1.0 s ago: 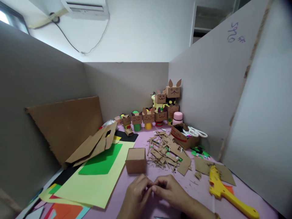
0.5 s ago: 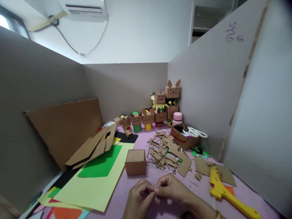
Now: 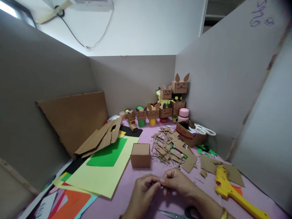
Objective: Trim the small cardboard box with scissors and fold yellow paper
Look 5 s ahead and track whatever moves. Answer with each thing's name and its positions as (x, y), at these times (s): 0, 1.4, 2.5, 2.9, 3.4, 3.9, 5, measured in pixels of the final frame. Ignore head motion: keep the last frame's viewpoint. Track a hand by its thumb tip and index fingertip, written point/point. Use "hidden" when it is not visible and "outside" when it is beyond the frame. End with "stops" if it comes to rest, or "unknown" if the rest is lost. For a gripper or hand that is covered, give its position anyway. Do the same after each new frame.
left hand: (160, 182)/(163, 187) (164, 193)/(165, 172) (162, 198)/(167, 178) (163, 200)/(171, 191) (163, 204)/(171, 193) (163, 196)/(166, 196) (101, 187)/(103, 171)
right hand: (158, 179)/(162, 187) (163, 172)/(165, 179) (176, 156)/(175, 159) (165, 173)/(161, 166) (166, 171)/(163, 164) (166, 175)/(162, 172) (167, 179)/(162, 176)

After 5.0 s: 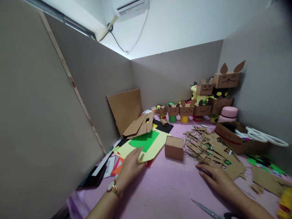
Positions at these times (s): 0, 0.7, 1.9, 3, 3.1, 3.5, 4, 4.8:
stack of coloured paper sheets with pale yellow on top: (141, 146) (144, 137) (141, 140) (140, 139) (140, 138) (141, 136) stops
left hand: (142, 159)/(142, 148) (141, 141)/(139, 140) (137, 156)/(143, 145) (135, 146)/(135, 139) stops
right hand: (200, 172)/(194, 169) (200, 169)/(195, 165) (144, 157)/(146, 154) (144, 152)/(144, 155) (143, 151)/(144, 155) (144, 149)/(146, 155) (147, 149)/(147, 154) (145, 151)/(145, 154)

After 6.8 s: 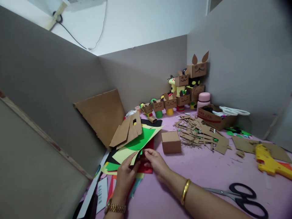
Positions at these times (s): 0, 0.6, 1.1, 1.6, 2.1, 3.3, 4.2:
left hand: (138, 160)/(137, 153) (128, 156)/(130, 158) (134, 158)/(136, 154) (128, 156)/(132, 161) (136, 160)/(139, 156) (130, 157)/(133, 158) (128, 156)/(130, 161)
right hand: (143, 151)/(141, 153) (151, 163)/(149, 168) (149, 155)/(146, 160) (152, 155)/(145, 157) (154, 163)/(142, 162) (146, 154)/(144, 156) (147, 158)/(149, 153)

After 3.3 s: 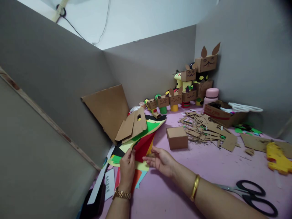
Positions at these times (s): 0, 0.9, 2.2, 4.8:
left hand: (135, 150)/(138, 152) (133, 150)/(135, 154) (141, 154)/(143, 151) (132, 152)/(133, 147)
right hand: (151, 148)/(149, 150) (152, 152)/(154, 148) (148, 153)/(146, 151) (138, 153)/(139, 140)

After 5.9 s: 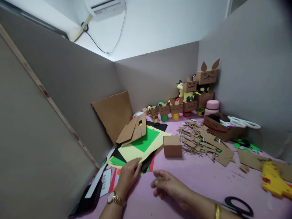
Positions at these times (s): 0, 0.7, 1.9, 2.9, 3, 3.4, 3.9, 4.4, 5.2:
left hand: (140, 164)/(143, 159) (140, 168)/(146, 163) (133, 150)/(135, 140) (148, 165)/(148, 160) (147, 162)/(147, 162) (139, 153)/(141, 157) (138, 150)/(137, 154) (135, 149)/(134, 153) (148, 167)/(148, 167)
right hand: (154, 183)/(152, 173) (154, 189)/(154, 184) (157, 193)/(153, 186) stops

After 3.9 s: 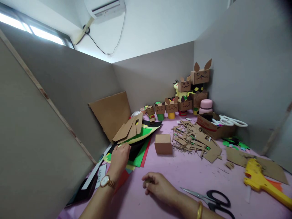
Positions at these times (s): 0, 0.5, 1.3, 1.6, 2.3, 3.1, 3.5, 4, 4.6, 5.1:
stack of coloured paper sheets with pale yellow on top: (136, 139) (136, 140) (136, 145) (136, 145) (135, 144) (135, 143) (136, 143) (133, 143) (133, 143) (134, 146)
left hand: (130, 148)/(130, 151) (128, 146)/(127, 151) (139, 164)/(139, 164) (136, 164)/(140, 160) (131, 159)/(135, 155) (132, 153)/(136, 149) (133, 157)/(138, 153) (138, 163)/(138, 153) (135, 162)/(138, 153) (131, 166)/(139, 156)

